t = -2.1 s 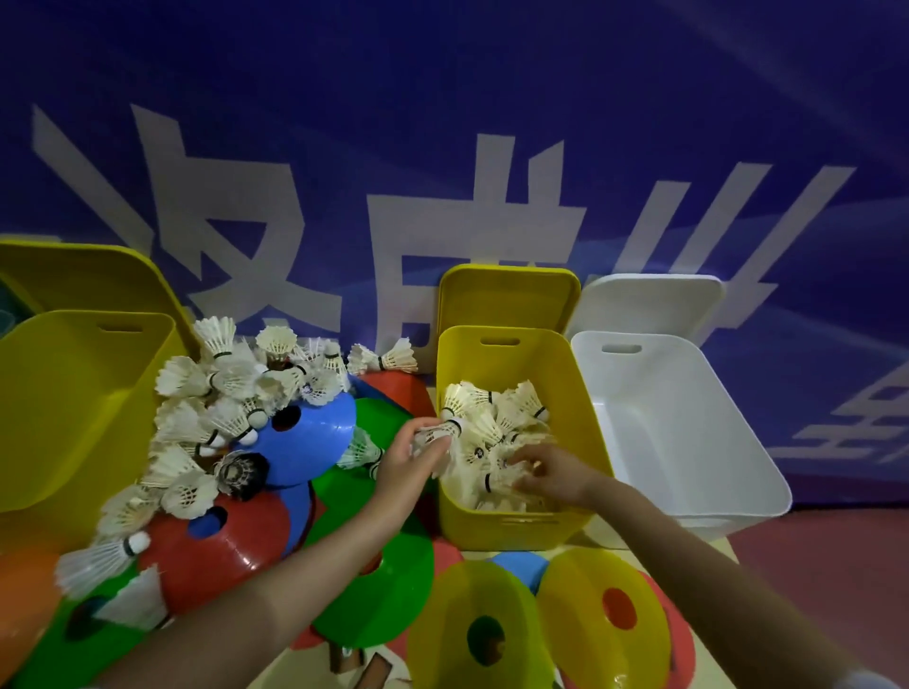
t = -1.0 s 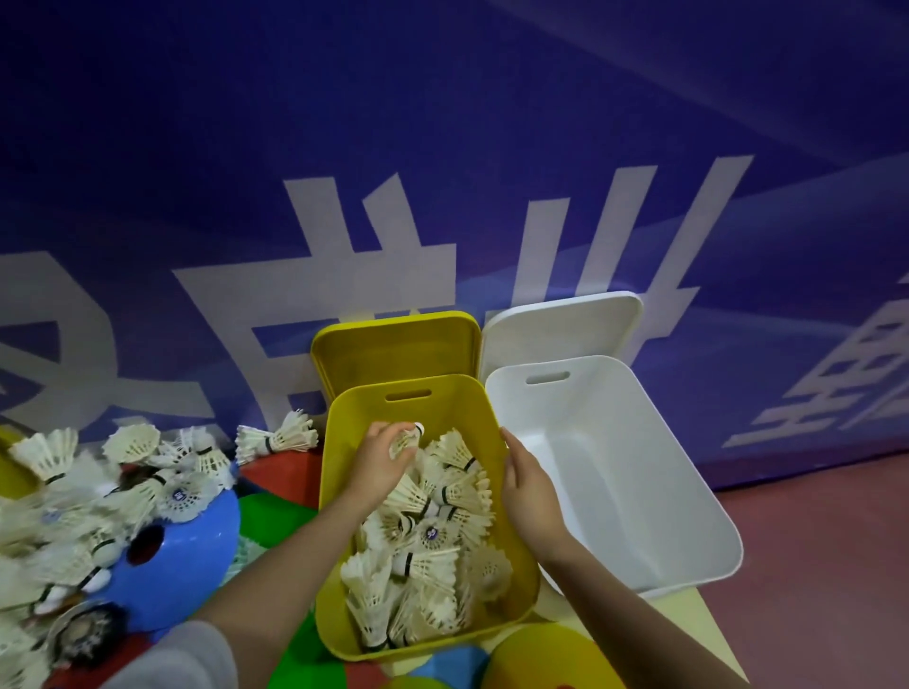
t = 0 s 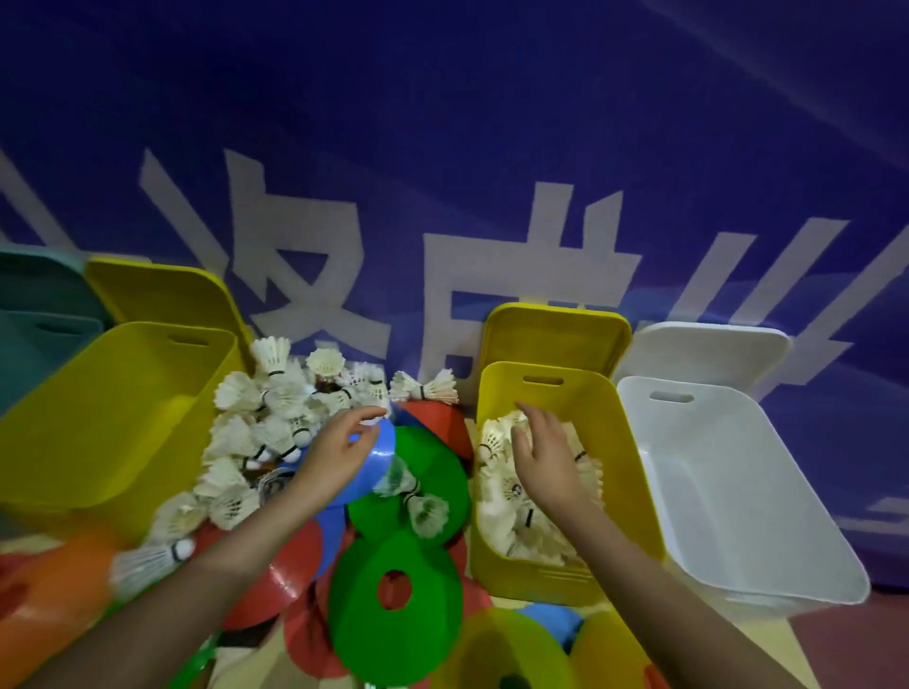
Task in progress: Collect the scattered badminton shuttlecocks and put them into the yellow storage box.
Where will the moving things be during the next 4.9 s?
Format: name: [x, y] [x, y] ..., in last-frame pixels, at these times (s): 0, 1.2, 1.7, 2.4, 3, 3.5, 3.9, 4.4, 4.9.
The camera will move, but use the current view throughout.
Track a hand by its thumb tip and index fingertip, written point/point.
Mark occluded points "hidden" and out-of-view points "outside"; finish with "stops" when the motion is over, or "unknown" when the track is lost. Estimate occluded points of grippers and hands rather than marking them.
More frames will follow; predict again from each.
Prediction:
white shuttlecock: [148, 565] [174, 561] [158, 533] [439, 464] [540, 446] [529, 458] hidden hidden hidden
black shuttlecock: [276, 486] [295, 495] [314, 473] [596, 474] [614, 482] [614, 483] [598, 465] [553, 427] [550, 426]
left hand: [374, 426]/[388, 412] [152, 577]/[151, 540] [141, 541]/[149, 515] [426, 467]/[438, 450] [547, 448]/[547, 428] [547, 480]/[538, 460] [510, 412]/[510, 383] [479, 406]/[475, 378] [485, 402]/[481, 379]
right hand: [514, 424]/[516, 403] [276, 511]/[298, 489] [307, 470]/[316, 453] [585, 472]/[605, 451] [605, 481]/[619, 456] [605, 483]/[620, 457] [587, 456]/[593, 448] [547, 419]/[554, 416] [561, 426]/[573, 409]

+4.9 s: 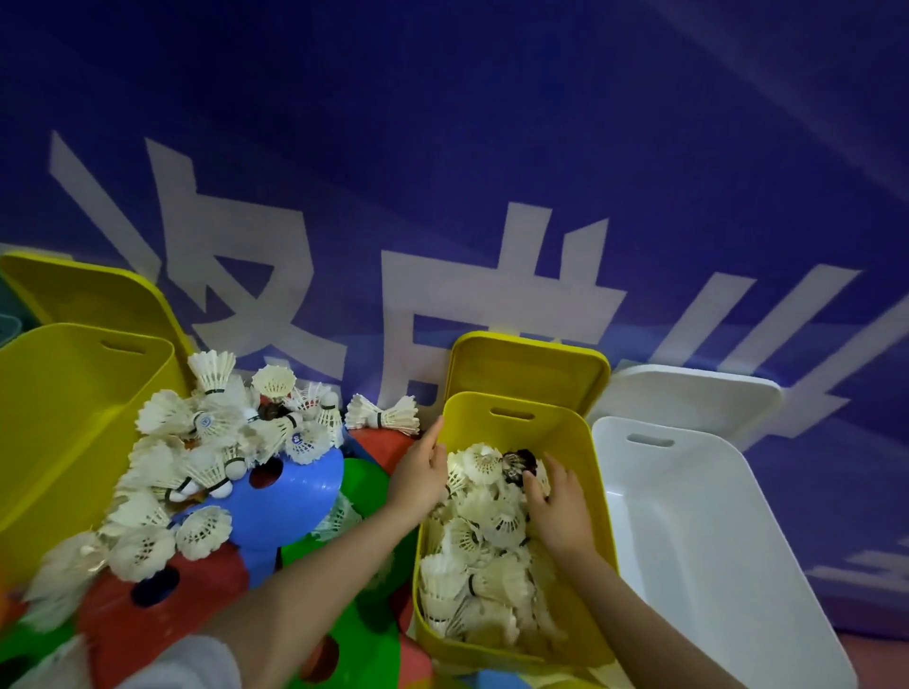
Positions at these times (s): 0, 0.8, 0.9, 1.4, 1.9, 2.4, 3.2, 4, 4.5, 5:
white shuttlecock: [72, 677] [72, 677] [72, 677] [80, 670] [76, 662] [197, 587] [484, 555] hidden hidden hidden
white shuttlecock: hidden hidden [140, 549] [140, 549] [148, 548] [322, 508] [558, 550] [555, 569] [530, 564] hidden
left hand: [445, 440]/[444, 413] [99, 554]/[112, 517] [54, 576]/[68, 537] [60, 675]/[73, 600] [48, 665]/[77, 608] [169, 598]/[187, 552] [485, 558]/[490, 511] [448, 510]/[466, 484] [431, 501]/[428, 463] [430, 501]/[428, 462]
right hand: [528, 473]/[544, 453] [287, 551]/[305, 516] [242, 558]/[267, 519] [100, 577]/[135, 508] [127, 565]/[174, 510] [305, 533]/[354, 487] [548, 570]/[580, 542] [550, 570]/[574, 548] [531, 575]/[540, 550] [526, 572]/[536, 555]

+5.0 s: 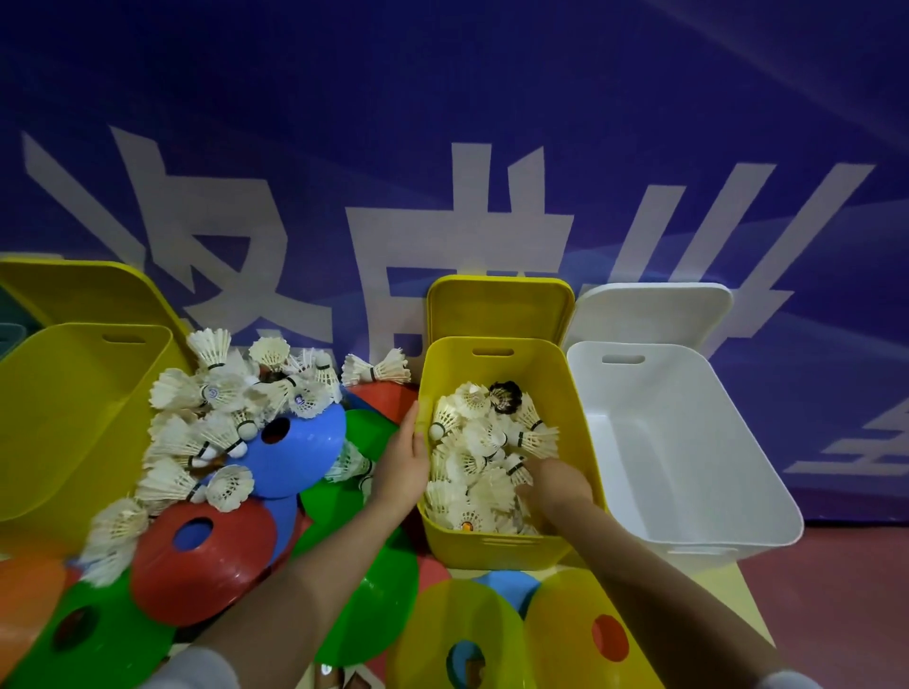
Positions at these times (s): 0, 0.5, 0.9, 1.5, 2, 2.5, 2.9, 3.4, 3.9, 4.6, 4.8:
white shuttlecock: [229, 486] [229, 486] [229, 486] [229, 495] [234, 455] [382, 417] [475, 449] hidden hidden hidden hidden
white shuttlecock: [375, 493] [375, 493] [375, 493] [365, 490] [351, 477] [524, 402] [547, 408] [517, 396] hidden hidden hidden
left hand: [422, 428]/[416, 397] [300, 450]/[309, 428] [224, 494]/[221, 443] [214, 504]/[260, 466] [239, 470]/[257, 418] [395, 426]/[393, 376] [482, 457]/[483, 416] [477, 408]/[472, 385] [426, 398]/[421, 378] [188, 415]/[199, 398] [179, 394]/[192, 372]
right hand: [517, 481]/[525, 468] [410, 420]/[418, 391] [337, 467]/[363, 443] [358, 500]/[387, 480] [343, 483]/[368, 471] [520, 406]/[531, 402] [545, 420]/[555, 404] [519, 401]/[527, 389] [508, 394]/[527, 369] [283, 403]/[293, 384] [257, 383]/[268, 369]

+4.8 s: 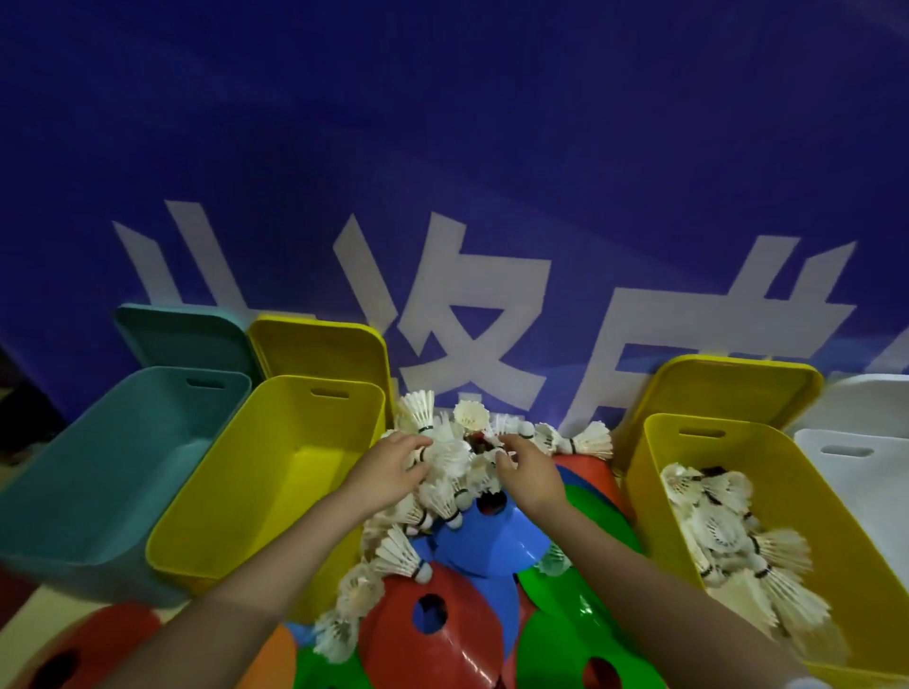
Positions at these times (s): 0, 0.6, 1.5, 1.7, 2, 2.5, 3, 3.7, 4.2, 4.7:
white shuttlecock: [447, 455] [458, 446] [721, 526] [759, 533] [734, 550] [724, 568] hidden hidden hidden hidden
white shuttlecock: [484, 473] [510, 484] [827, 541] [850, 567] [842, 592] [818, 580] [769, 498] hidden hidden hidden
white shuttlecock: [401, 557] [401, 557] [401, 557] [401, 557] [401, 557] [401, 557] [401, 557] [401, 557] [401, 557] [417, 567]
left hand: [429, 460]/[432, 436] [467, 457]/[471, 416] [739, 545]/[727, 494] [777, 540]/[759, 498] [752, 568]/[735, 537] [735, 575]/[720, 546] [695, 497]/[686, 460] [673, 492]/[659, 458] [531, 506]/[526, 487] [429, 566]/[436, 541]
right hand: [499, 453]/[497, 438] [505, 500]/[517, 473] [816, 537]/[822, 516] [840, 564]/[839, 539] [835, 586]/[828, 556] [818, 581]/[807, 551] [777, 508]/[771, 486] [741, 503]/[737, 478] [624, 501]/[614, 479] [581, 557]/[578, 520]

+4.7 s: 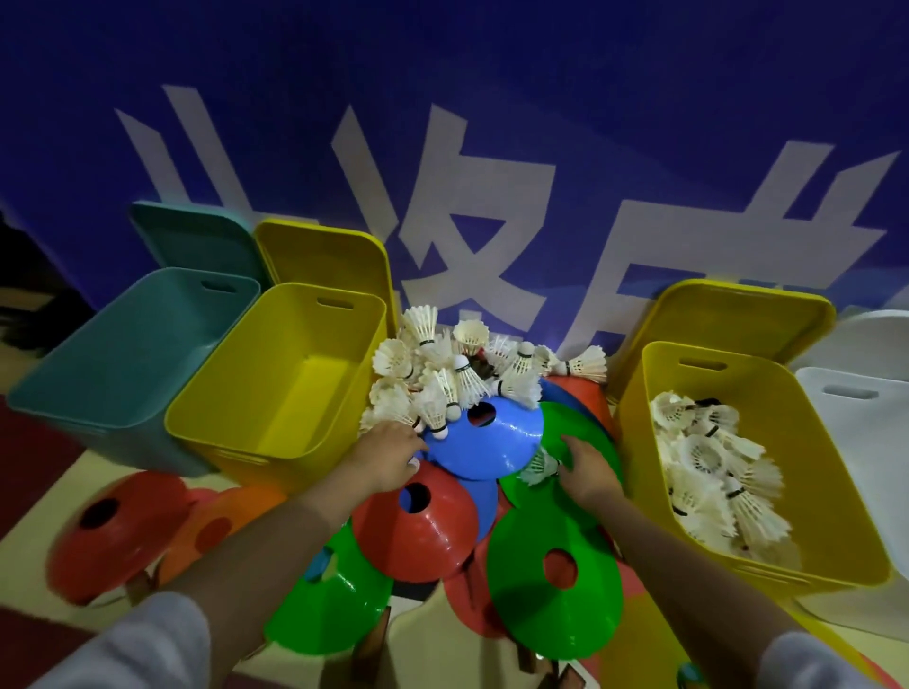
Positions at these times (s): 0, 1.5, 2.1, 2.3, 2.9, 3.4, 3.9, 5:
white shuttlecock: [406, 462] [690, 443] [711, 418] [707, 405] [671, 437] hidden hidden hidden
white shuttlecock: [540, 466] [779, 512] hidden hidden hidden hidden hidden hidden
left hand: [417, 461]/[426, 442] [711, 453]/[696, 420] [735, 424]/[713, 392] [729, 409]/[711, 387] [687, 435]/[676, 423] [696, 400]/[692, 381] [450, 393]/[448, 367] [417, 442]/[433, 411]
right hand: [560, 467]/[563, 436] [773, 526]/[781, 531] [824, 467]/[826, 429] [841, 471]/[838, 433] [840, 471]/[839, 434] [787, 449]/[795, 418] [556, 418]/[550, 397] [526, 406]/[538, 391]

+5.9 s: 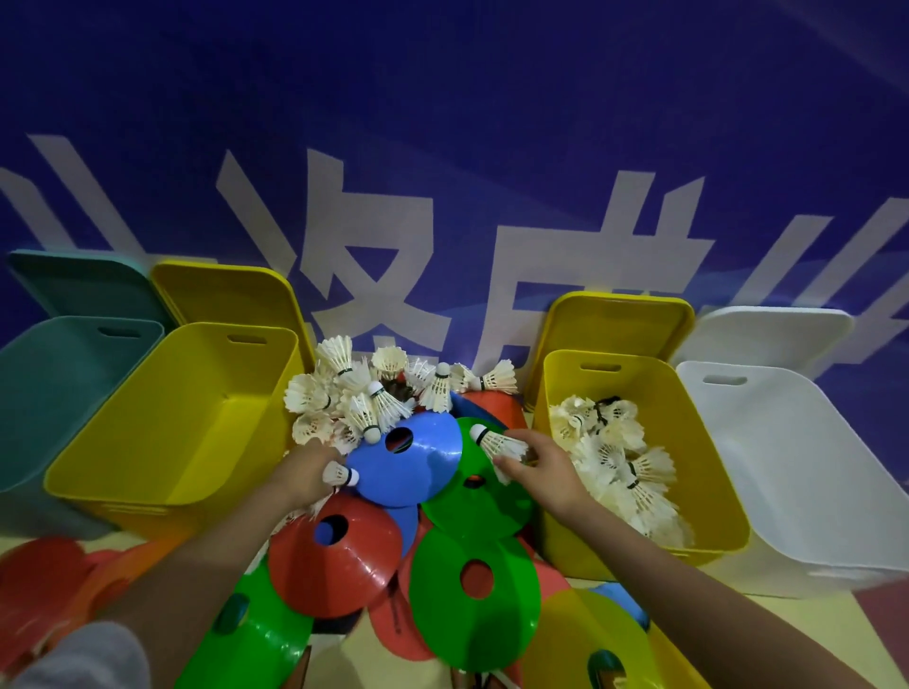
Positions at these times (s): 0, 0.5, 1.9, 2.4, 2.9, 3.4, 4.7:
white shuttlecock: [338, 475] [477, 435] hidden hidden hidden hidden hidden
white shuttlecock: [498, 445] [620, 411] [613, 428] hidden hidden hidden hidden
white shuttlecock: hidden [339, 486] [339, 486] [339, 486] [343, 483] [347, 481] [521, 477]
white shuttlecock: [386, 405] [386, 405] [386, 405] [386, 405] [386, 405] [382, 402] [669, 441]
blue disc cone: [405, 456] [405, 456] [405, 456] [405, 456] [405, 456] [405, 456] [501, 423]
left hand: [336, 485]/[343, 462] [486, 451]/[478, 426] [551, 423]/[539, 397] [524, 419]/[521, 401] [364, 458]/[363, 443] [370, 485]/[343, 466] [521, 447]/[516, 468]
right hand: [496, 456]/[504, 434] [614, 419]/[619, 401] [622, 432]/[621, 423] [624, 409]/[621, 393] [461, 423]/[458, 407] [371, 411]/[394, 384] [656, 447]/[665, 424]

